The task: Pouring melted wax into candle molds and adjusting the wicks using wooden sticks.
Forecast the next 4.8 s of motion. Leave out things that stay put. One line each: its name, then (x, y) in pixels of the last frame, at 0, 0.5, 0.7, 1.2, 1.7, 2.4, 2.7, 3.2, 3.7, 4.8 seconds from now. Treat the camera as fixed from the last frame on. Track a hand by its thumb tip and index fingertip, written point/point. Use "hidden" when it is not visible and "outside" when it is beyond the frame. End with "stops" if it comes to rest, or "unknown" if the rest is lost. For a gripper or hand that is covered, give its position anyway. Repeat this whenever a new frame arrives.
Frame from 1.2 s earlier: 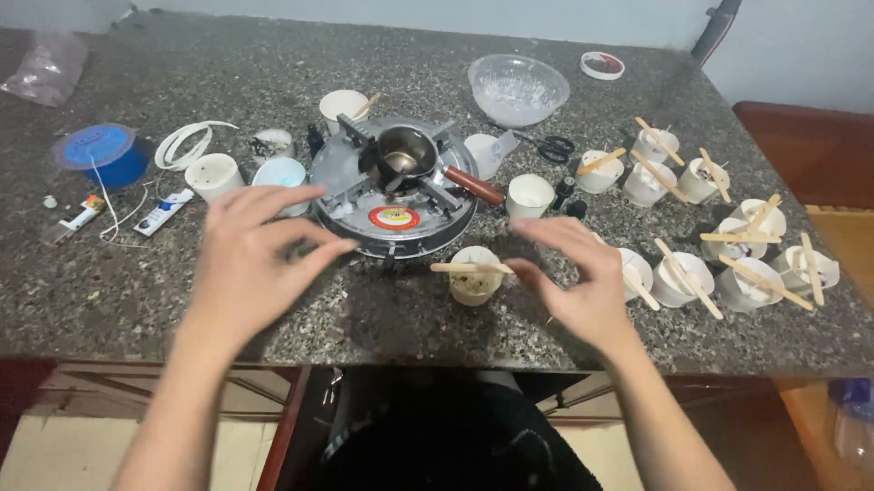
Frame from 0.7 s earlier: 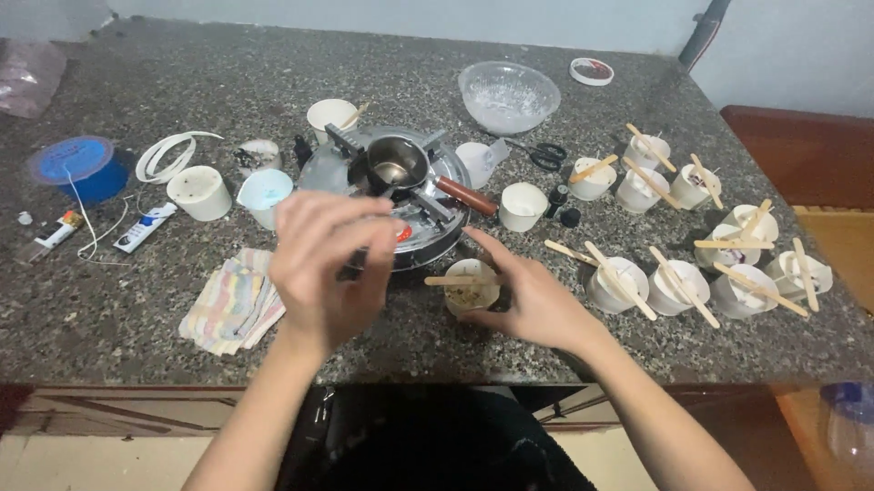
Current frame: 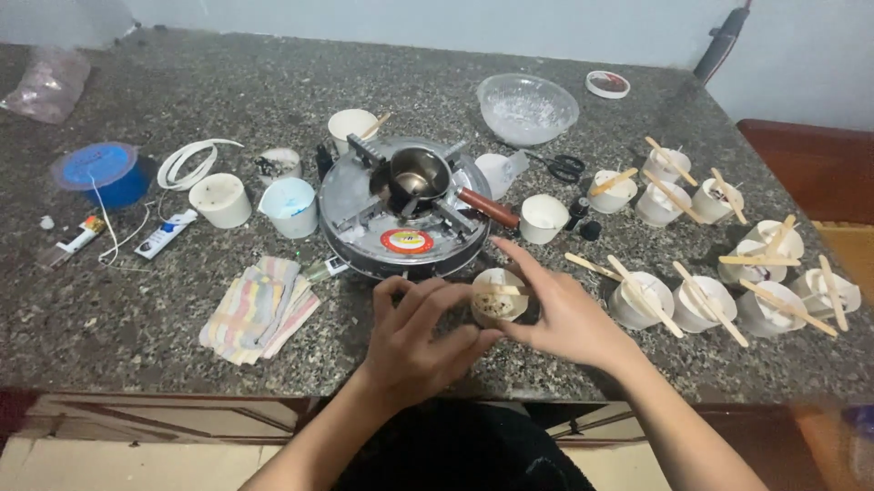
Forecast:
paper cup candle mold with wooden wick stick: (498, 297) (504, 297) (503, 295) (502, 290) (512, 296) (513, 301) (514, 303) (514, 299) (519, 309) (508, 303)
left hand: (502, 329)/(464, 343) (495, 321)/(482, 321) (488, 313)/(481, 317) (476, 316)/(470, 314) (478, 317)/(473, 313) (477, 318)/(475, 312) (481, 318)/(478, 313) (476, 318)/(473, 312) stops
right hand: (492, 325)/(491, 238) (496, 328)/(492, 238) (491, 323)/(487, 238) (498, 324)/(492, 237) (510, 330)/(492, 248) (509, 334)/(479, 250) (523, 334)/(485, 253) (523, 327)/(485, 252) (519, 337)/(487, 267) (511, 337)/(477, 266)

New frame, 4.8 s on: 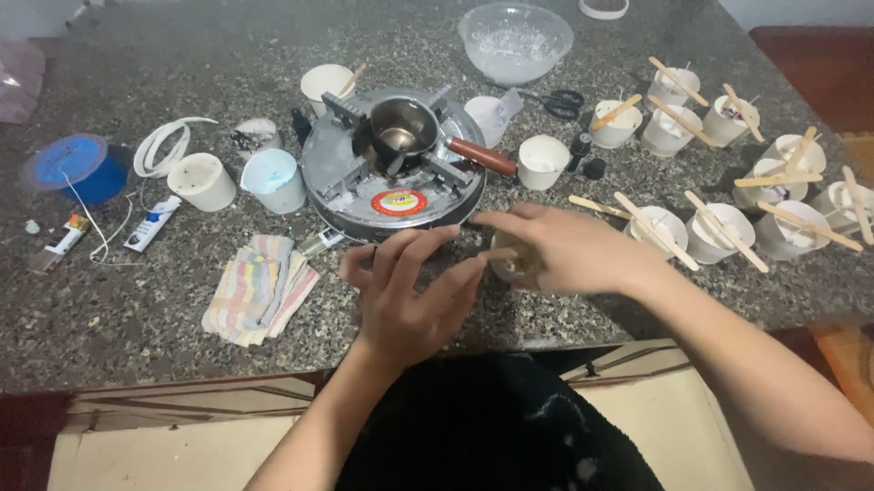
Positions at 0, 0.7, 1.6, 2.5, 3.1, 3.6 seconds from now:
paper cup candle mold with wooden wick stick: (512, 255) (519, 254) (501, 262) (686, 131) (648, 163) (645, 171)
left hand: (477, 277)/(476, 269) (468, 273)/(474, 269) (474, 292)/(479, 277) (481, 282)/(488, 283) stops
right hand: (519, 289)/(476, 220) (550, 211)/(538, 168) (498, 277)/(485, 260) (662, 174)/(639, 114) (645, 186)/(621, 142) (647, 195)/(621, 147)

